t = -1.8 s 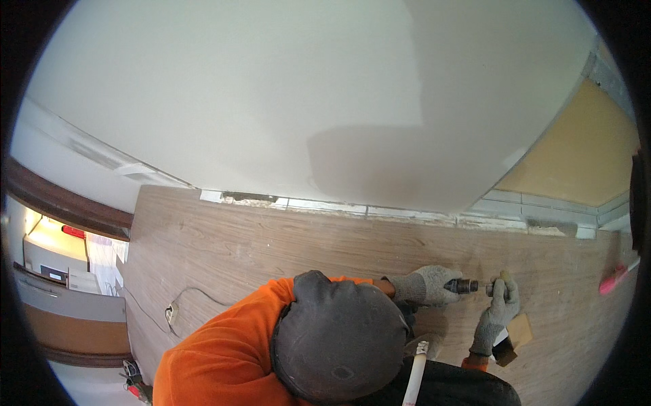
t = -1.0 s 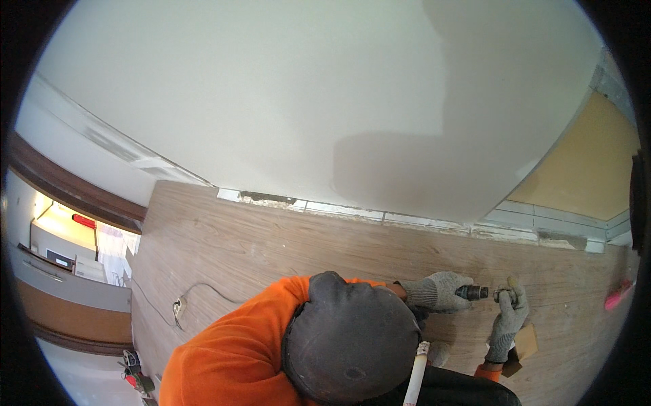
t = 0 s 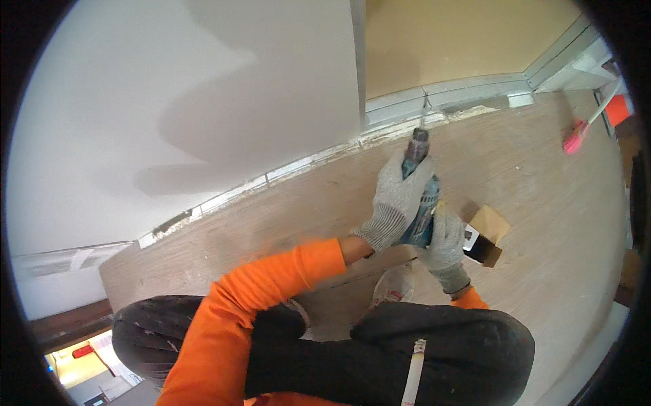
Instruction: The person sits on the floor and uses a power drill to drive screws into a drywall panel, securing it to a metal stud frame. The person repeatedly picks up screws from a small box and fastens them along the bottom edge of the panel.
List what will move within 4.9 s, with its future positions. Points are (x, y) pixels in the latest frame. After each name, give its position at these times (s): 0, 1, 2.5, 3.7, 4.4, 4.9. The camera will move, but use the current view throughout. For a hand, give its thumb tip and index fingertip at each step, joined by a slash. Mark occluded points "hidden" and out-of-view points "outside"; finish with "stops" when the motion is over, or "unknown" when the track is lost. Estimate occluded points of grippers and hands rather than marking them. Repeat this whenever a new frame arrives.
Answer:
teal power drill: (423, 198) (380, 202) (377, 200) stops
small black screw: (425, 96) (353, 142) (353, 140) hidden hidden hidden
left hand: (429, 161)/(424, 168) (369, 183)/(368, 169) (367, 177)/(361, 167) (367, 170)/(358, 165) (365, 162)/(353, 164) (366, 158)/(355, 165)
right hand: (415, 238)/(435, 208) (397, 223)/(389, 196) (393, 223)/(389, 190) (391, 217)/(388, 189) (391, 212)/(386, 183) (392, 214)/(388, 183)

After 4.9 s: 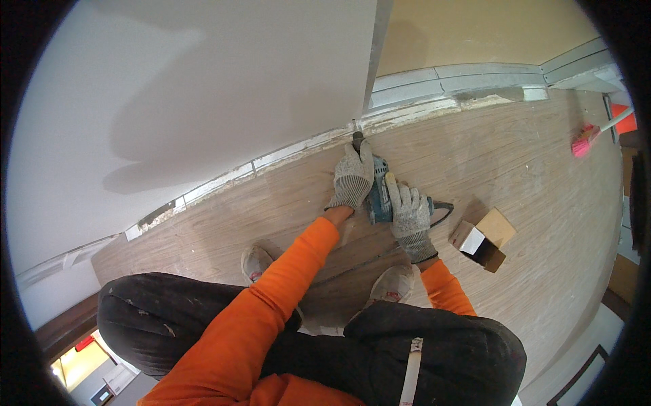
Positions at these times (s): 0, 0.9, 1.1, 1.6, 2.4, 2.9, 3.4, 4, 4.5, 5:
teal power drill: (378, 186) (376, 183) (377, 188) (380, 196) (381, 197) (376, 205) (380, 200) (385, 194) stops
cigarette: (412, 371) (412, 371) (412, 371) (412, 371) (412, 371) (412, 371) (412, 371) (383, 331) (186, 281) (180, 274)
left hand: (369, 144)/(354, 150) (369, 147)/(354, 148) (365, 154)/(357, 147) (353, 150)/(349, 126) (358, 145)/(362, 125) (358, 150)/(360, 152) unknown
right hand: (394, 207)/(393, 175) (394, 206)/(391, 175) (394, 216)/(394, 183) (395, 227)/(398, 193) (394, 232)/(400, 196) (395, 234)/(400, 205) (428, 227)/(433, 199) (453, 220)/(461, 197) (464, 213)/(473, 195) (481, 212)/(487, 203)

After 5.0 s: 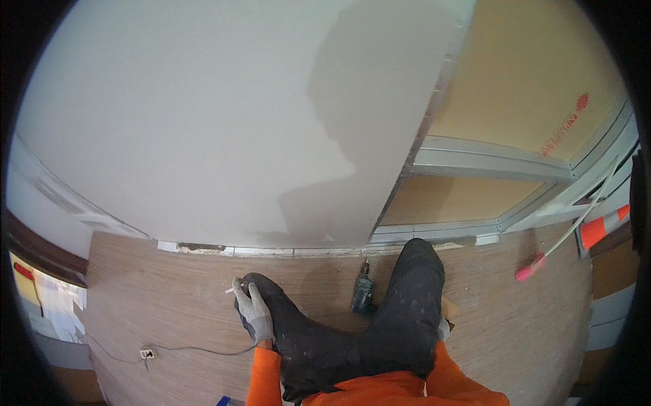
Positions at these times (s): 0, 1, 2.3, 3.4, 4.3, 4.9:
cigarette: (232, 289) (252, 275) (299, 264) (334, 279) stops
left hand: (253, 286)/(236, 278) (273, 275)/(260, 266) (318, 272)/(302, 257) (355, 279)/(345, 272) stops
right hand: (429, 319)/(436, 314) (438, 318)/(442, 319) (481, 279)/(477, 278) (373, 253)/(376, 248) (390, 180)/(397, 178) (389, 176)/(398, 174)

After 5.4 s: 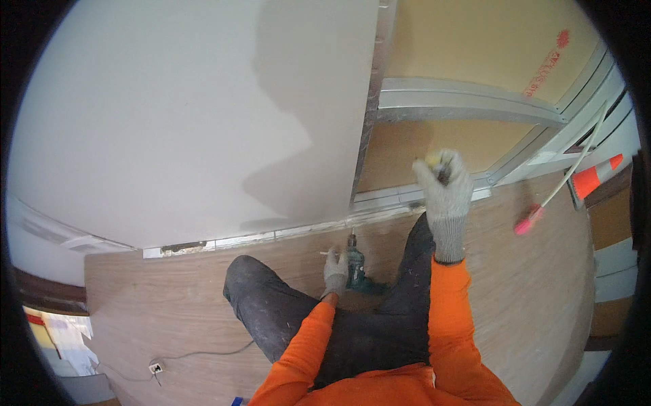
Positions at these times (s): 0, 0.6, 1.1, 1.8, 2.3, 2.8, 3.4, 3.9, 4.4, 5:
cigarette: (325, 254) (252, 171) hidden hidden (594, 54) hidden (271, 183) (322, 267) (321, 264) (376, 331)
small black screw: (419, 167) (460, 201) (505, 206) hidden hidden hidden hidden hidden hidden hidden
left hand: (344, 253)/(336, 248) (304, 174)/(278, 140) outside outside outside outside (329, 159)/(310, 115) (347, 270)/(331, 258) (341, 265)/(327, 255) (320, 379)/(359, 326)
right hand: (419, 167)/(427, 164) (460, 205)/(464, 199) (505, 213)/(504, 210) (562, 142)/(561, 143) (566, 129)/(564, 130) (544, 145)/(542, 142) (370, 231)/(372, 230) (353, 223)/(356, 221) (354, 226)/(360, 220) (358, 290)/(371, 262)

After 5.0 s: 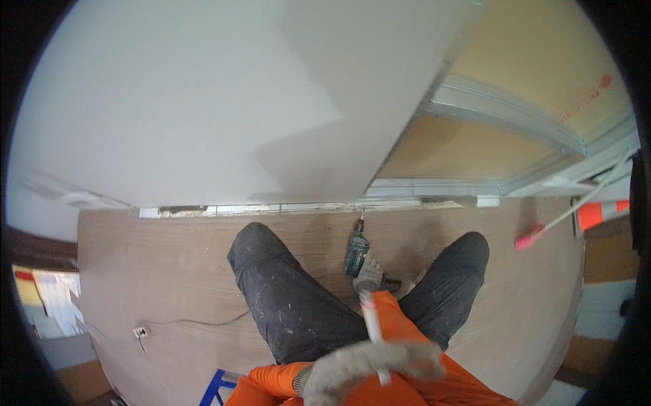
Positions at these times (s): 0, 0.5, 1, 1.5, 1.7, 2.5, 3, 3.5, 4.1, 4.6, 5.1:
teal power drill: (357, 251) (350, 254) (355, 254) (371, 258) (368, 255) (371, 248) (371, 246) (373, 243) (373, 241) stops
cigarette: (372, 327) (414, 333) (395, 378) stops
left hand: (325, 382)/(375, 335) outside (347, 226)/(343, 223) (375, 236)/(373, 237) (370, 236)/(369, 233) (366, 228)/(367, 225) stops
right hand: (351, 276)/(368, 249) (353, 273)/(369, 248) (360, 276)/(373, 247) (369, 285)/(387, 257) (367, 282)/(386, 254) (364, 279)/(387, 246) (363, 276)/(387, 244) (357, 272)/(386, 242) stops

